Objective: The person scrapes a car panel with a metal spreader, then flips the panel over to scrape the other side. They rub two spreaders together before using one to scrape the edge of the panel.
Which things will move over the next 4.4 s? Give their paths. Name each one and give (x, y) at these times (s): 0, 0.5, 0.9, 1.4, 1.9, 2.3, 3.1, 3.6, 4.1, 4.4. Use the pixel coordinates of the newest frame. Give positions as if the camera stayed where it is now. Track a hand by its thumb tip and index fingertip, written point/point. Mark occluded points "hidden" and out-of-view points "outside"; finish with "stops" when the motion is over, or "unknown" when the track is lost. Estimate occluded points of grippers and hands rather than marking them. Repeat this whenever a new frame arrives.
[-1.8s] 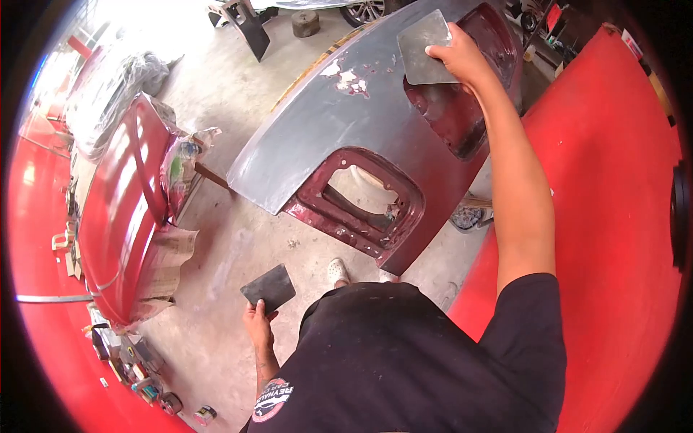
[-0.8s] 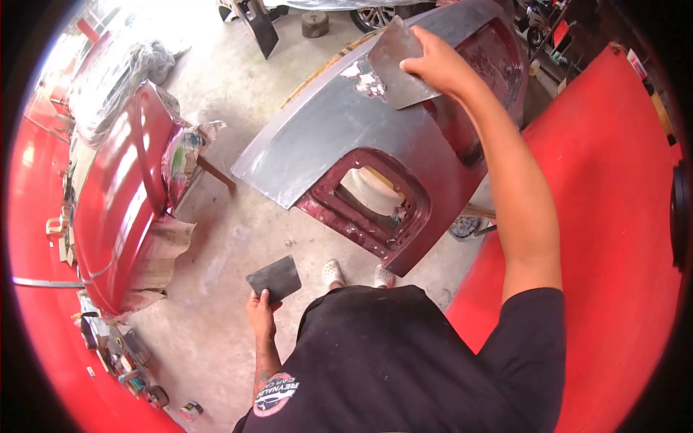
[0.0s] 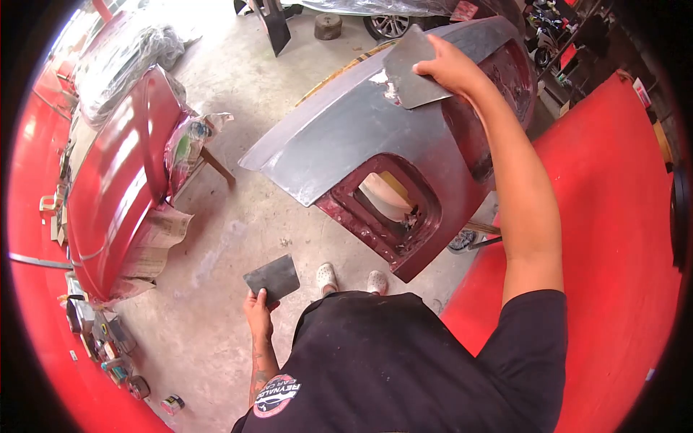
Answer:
large metal spreader: (416, 68) (417, 59) (442, 85) (428, 85) (448, 57) (412, 57) (331, 107) (264, 155) (216, 232) (215, 258)
smaller dark metal spreader: (272, 279) (266, 287) (256, 288) (258, 273) (255, 285) (258, 290) (248, 286) (248, 270) (236, 278) (231, 276)
left hand: (262, 289)/(264, 282) (257, 296)/(259, 290) (248, 296)/(249, 289) (249, 282)/(252, 275) (246, 293)/(248, 287) (247, 298)/(251, 292) (232, 291)/(238, 287) (224, 269)/(232, 265) (216, 271)/(224, 272) (215, 264)/(224, 266)
right hand: (425, 60)/(431, 34) (419, 56)/(417, 32) (443, 83)/(444, 64) (421, 86)/(423, 66) (443, 54)/(447, 45) (404, 58)/(403, 41) (328, 111)/(327, 81) (262, 150)/(267, 124) (213, 236)/(217, 220) (216, 257)/(220, 242)

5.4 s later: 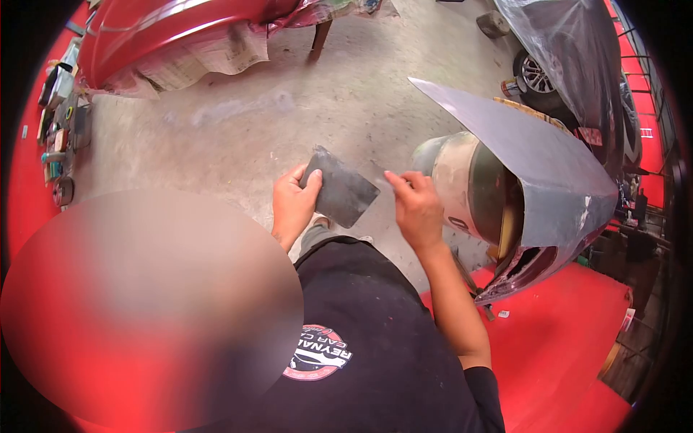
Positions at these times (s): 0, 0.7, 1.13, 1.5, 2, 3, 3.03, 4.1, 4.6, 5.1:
large metal spreader: hidden (419, 273) (426, 303) (471, 313) (536, 290) (480, 313) (486, 311) (501, 305) (499, 307) (462, 321)
smaller dark metal spreader: (340, 188) (330, 193) (337, 242) (342, 273) (348, 304) (370, 302) (363, 304) (341, 325) (330, 324) (332, 330)
left hand: (317, 170)/(321, 169) (299, 163)/(303, 173) (380, 165)/(384, 176) (391, 230)/(386, 234) (347, 293)/(340, 302) (368, 294)/(357, 299) (362, 295)/(351, 301) (339, 318)/(332, 321) (325, 316)/(320, 321) (326, 322)/(322, 327)
right hand: (401, 193)/(389, 175) (421, 275)/(425, 273) (433, 307)/(433, 312) (479, 316)/(475, 312) (535, 295)/(538, 288) (482, 318)/(485, 307) (486, 317)/(488, 305) (497, 309)/(498, 306) (498, 310)/(503, 310) (469, 318)/(473, 319)

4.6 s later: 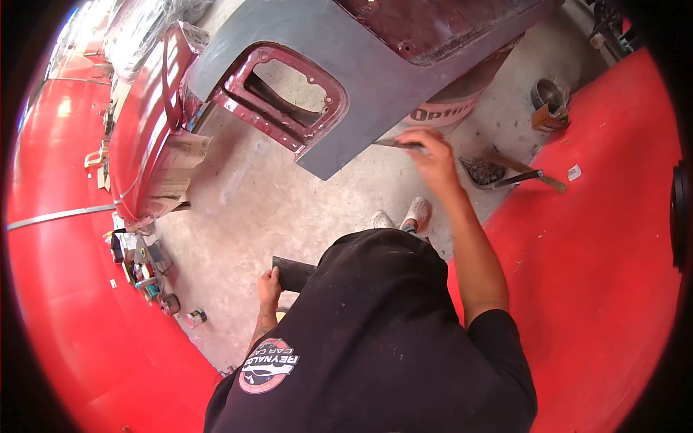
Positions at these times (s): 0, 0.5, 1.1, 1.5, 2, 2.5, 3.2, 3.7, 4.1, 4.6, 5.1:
large metal spreader: (396, 144) (331, 194) (356, 171) (353, 159) (345, 149) (328, 177) (362, 125) (347, 127) (325, 138) (318, 152) (317, 166)
smaller dark metal spreader: (292, 274) (295, 279) (294, 275) (300, 280) (305, 279) (307, 284) (299, 266) (263, 222) (269, 209) stops
left hand: (275, 266)/(281, 274) (277, 270)/(284, 278) (277, 270)/(284, 277) (282, 276)/(290, 282) (287, 277)/(295, 282) (289, 279)/(297, 286) (282, 262)/(290, 268) (250, 212)/(254, 221) (256, 197)/(258, 207) stops
right hand: (411, 149)/(405, 141) (360, 187)/(350, 182) (384, 171)/(373, 167) (361, 165)/(372, 154) (336, 160)/(347, 146) (335, 168)/(343, 156) (356, 134)/(360, 120) (333, 136)/(343, 127) (313, 146)/(326, 135) (306, 160)/(316, 150) (305, 173)/(315, 165)

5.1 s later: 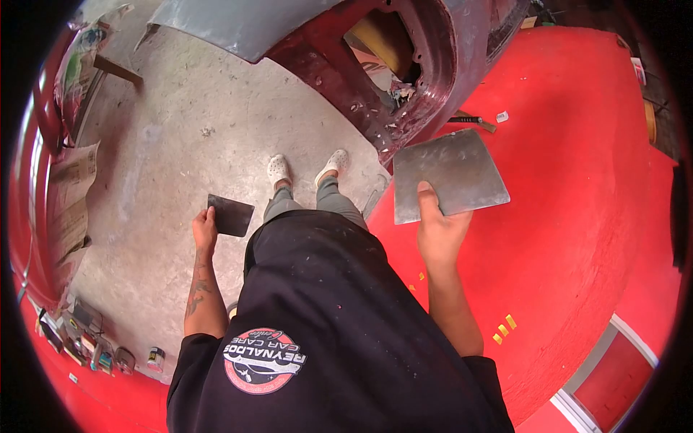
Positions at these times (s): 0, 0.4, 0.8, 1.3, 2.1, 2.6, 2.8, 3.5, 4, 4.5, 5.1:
large metal spreader: (448, 176) (451, 174) (457, 167) (441, 179) (442, 162) (468, 158) (412, 182) (487, 126) (482, 129) (479, 125) (483, 120)
left hand: (211, 207)/(215, 219) (210, 207)/(216, 218) (208, 214)/(214, 225) (207, 209)/(212, 221) (205, 215)/(211, 224) (204, 215)/(211, 226) (204, 214)/(210, 224) (204, 219)/(212, 228) (210, 218)/(218, 228) (208, 219)/(216, 228) (214, 215)/(221, 225)
right hand: (424, 184)/(434, 172) (431, 178)/(441, 165) (432, 175)/(441, 163) (423, 183)/(433, 173) (424, 178)/(439, 156) (440, 172)/(447, 151) (415, 188)/(419, 166) (469, 126)/(475, 120) (463, 122)/(469, 117) (462, 117)/(464, 112) (467, 113)/(468, 110)

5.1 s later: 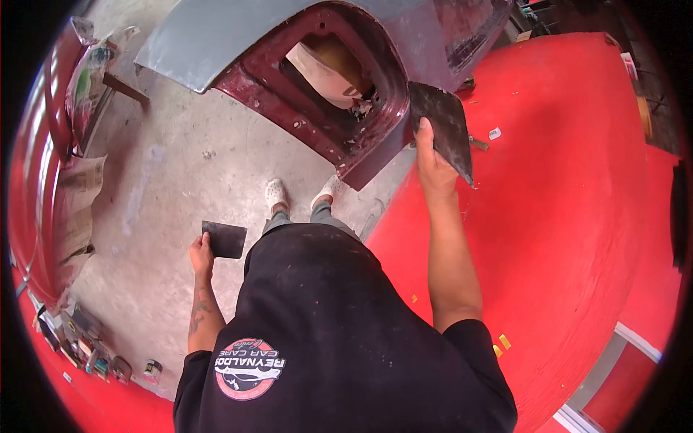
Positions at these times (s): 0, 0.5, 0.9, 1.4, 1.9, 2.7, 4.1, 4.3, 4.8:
large metal spreader: (442, 128) (442, 126) (443, 122) (441, 105) (441, 105) (443, 91) (438, 79) (453, 75) (410, 162)
right hand: (424, 122)/(425, 120) (423, 119)/(424, 118) (424, 113)/(425, 108) (421, 99)/(423, 96) (416, 94)/(419, 86) (414, 83)/(417, 75) (408, 75)/(409, 68) (418, 74)/(428, 59) (411, 149)/(417, 123)

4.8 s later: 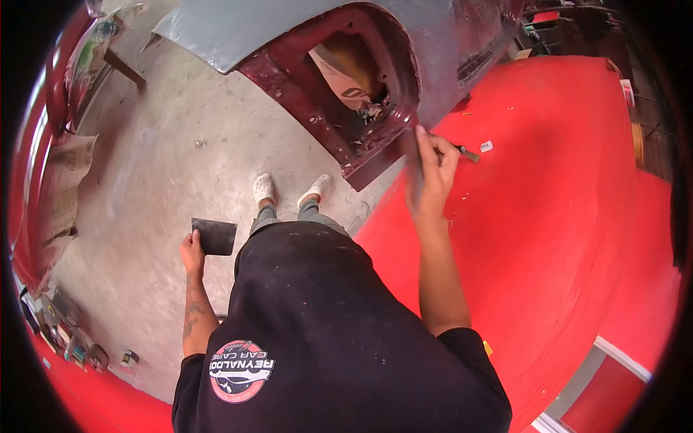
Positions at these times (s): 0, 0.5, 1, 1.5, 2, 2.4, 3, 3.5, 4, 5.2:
large metal spreader: (414, 168) (388, 144) (388, 138) (386, 136) (376, 124) (383, 129) (468, 113) (460, 141) (461, 123) (467, 125)
right hand: (414, 155)/(425, 131) (392, 145)/(415, 112) (404, 143)/(420, 103) (404, 143)/(423, 104) (400, 134)/(419, 95) (403, 131)/(423, 90) (434, 103)/(448, 78) (433, 142)/(432, 141) (433, 128)/(429, 130) (440, 131)/(437, 130)

